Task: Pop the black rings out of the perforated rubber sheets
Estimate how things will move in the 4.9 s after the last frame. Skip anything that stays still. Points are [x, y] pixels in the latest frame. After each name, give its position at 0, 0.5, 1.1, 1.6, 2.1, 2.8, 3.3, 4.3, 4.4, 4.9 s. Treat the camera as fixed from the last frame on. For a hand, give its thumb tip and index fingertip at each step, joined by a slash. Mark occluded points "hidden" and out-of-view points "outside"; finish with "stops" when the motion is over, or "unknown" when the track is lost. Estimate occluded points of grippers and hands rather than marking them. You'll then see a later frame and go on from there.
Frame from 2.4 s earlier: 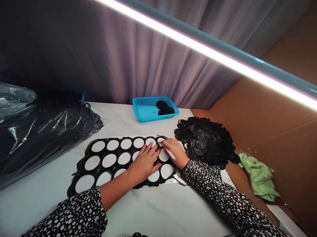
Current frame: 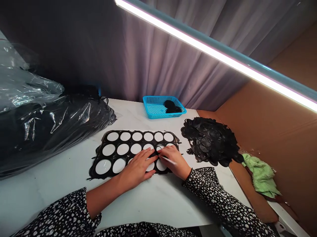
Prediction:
slim white pick tool: [168, 160] [191, 141] [177, 171] [196, 142] [163, 170] [188, 138] [162, 152] [166, 133] [160, 138] [161, 139]
left hand: [154, 170]/[159, 157] [154, 175]/[160, 164] [152, 184]/[161, 173] [150, 184]/[161, 173] [138, 188]/[146, 175] [137, 188]/[146, 175] [142, 173]/[147, 160] [148, 159]/[150, 147] stops
right hand: [159, 157]/[158, 159] [180, 142]/[182, 145] [164, 171]/[167, 175] [186, 141]/[186, 144] [149, 173]/[153, 177] [178, 137]/[178, 140] [150, 157]/[154, 159] [158, 135]/[159, 138] [152, 141]/[153, 143] [151, 144]/[153, 146]

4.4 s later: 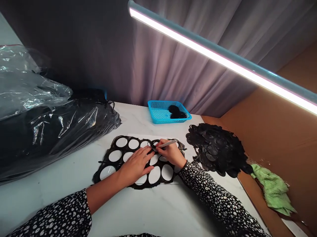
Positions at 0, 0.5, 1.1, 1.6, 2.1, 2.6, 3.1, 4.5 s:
slim white pick tool: [167, 144] [167, 144] [164, 162] [186, 138] [182, 142] [179, 142] [182, 144] [210, 146]
bunch of black rubber rings: hidden hidden hidden [163, 149] [160, 151] [160, 146] [157, 149] [168, 111]
left hand: [154, 165]/[156, 153] [154, 166]/[156, 153] [154, 166]/[155, 154] [158, 149]/[160, 133] [164, 149]/[163, 134] [157, 139]/[159, 128] [154, 134]/[166, 137] [174, 109]/[172, 107]
right hand: [158, 146]/[159, 149] [157, 149]/[159, 152] [160, 150]/[158, 150] [171, 142]/[177, 144] [169, 148]/[173, 148] [171, 147]/[175, 147] [179, 150]/[179, 152] [196, 143]/[195, 148]

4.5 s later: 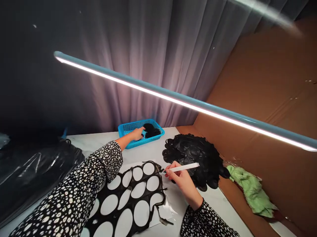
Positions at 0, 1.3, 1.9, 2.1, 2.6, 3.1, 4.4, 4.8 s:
black perforated rubber sheet: [126, 201] [137, 184] [133, 182] [135, 184] [136, 193] [139, 190] [140, 195] [139, 192]
slim white pick tool: [182, 168] hidden [190, 179] [191, 178] [188, 175] [187, 163] [143, 184] [158, 155]
bunch of black rubber rings: [144, 134] [142, 141] stops
left hand: [147, 132]/[146, 129] [185, 207]/[186, 201] [113, 201]/[116, 181] [114, 202]/[117, 181] [111, 206]/[113, 183] [127, 212]/[125, 179] [136, 208]/[137, 190] [135, 211]/[134, 191]

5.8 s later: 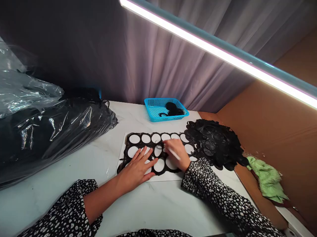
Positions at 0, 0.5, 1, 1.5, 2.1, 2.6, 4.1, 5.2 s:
slim white pick tool: [174, 153] [182, 162] [177, 171] [191, 150] [193, 155] [176, 154] [175, 141] [156, 158]
left hand: [154, 173]/[158, 160] [153, 185]/[161, 172] [151, 188]/[161, 176] [150, 187]/[160, 176] [169, 157]/[171, 140] [145, 161]/[144, 141] [142, 187]/[144, 169] [140, 177]/[143, 163]
right hand: [168, 146]/[165, 146] [168, 165]/[172, 170] [162, 174]/[166, 178] [183, 147]/[181, 148] [178, 155]/[183, 157] [162, 162]/[169, 161] [162, 143]/[165, 146] [146, 160]/[146, 162]

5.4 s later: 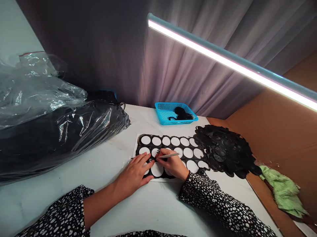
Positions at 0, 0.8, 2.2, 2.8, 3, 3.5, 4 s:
slim white pick tool: [168, 155] [168, 155] [165, 141] [165, 142] [162, 148] [184, 119] [173, 127]
bunch of black rubber rings: hidden hidden hidden hidden hidden [171, 120] [157, 132]
left hand: [152, 175]/[155, 162] [153, 174]/[156, 162] [153, 160]/[154, 149] [153, 160]/[154, 147] [153, 159]/[153, 147] [152, 159]/[154, 148] [156, 150]/[158, 141]
right hand: [157, 158]/[160, 161] [158, 158]/[162, 161] [156, 146]/[161, 147] [156, 146]/[160, 147] [156, 147]/[158, 150] [173, 121]/[175, 123] [161, 130]/[165, 130]

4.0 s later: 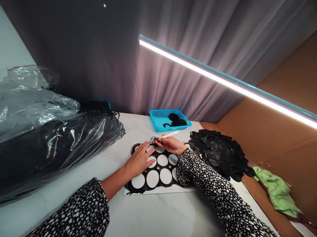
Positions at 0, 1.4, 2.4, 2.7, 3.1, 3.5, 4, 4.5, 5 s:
black perforated rubber sheet: [161, 167] [165, 166] [163, 167] [165, 166] [167, 165] [168, 164] [169, 165] [169, 166] [166, 163]
slim white pick tool: [169, 135] [151, 147] [164, 128] [157, 146] [151, 163] [151, 171] [159, 167] [153, 183] [172, 156]
bunch of black rubber rings: [154, 141] hidden hidden hidden hidden hidden hidden hidden [162, 147]
left hand: [153, 160]/[155, 150] [140, 169]/[140, 157] [139, 170]/[139, 158] [137, 175]/[138, 165] [136, 185]/[139, 173] [136, 185]/[139, 174] [135, 202]/[137, 189] [135, 208]/[138, 195] [131, 208]/[137, 195]
right hand: [157, 139]/[161, 138] [140, 154]/[144, 154] [159, 129]/[158, 132] [148, 153]/[151, 154] [141, 171]/[145, 171] [147, 162]/[147, 164] [148, 175]/[153, 177] [142, 191]/[147, 193] [165, 154]/[165, 158]

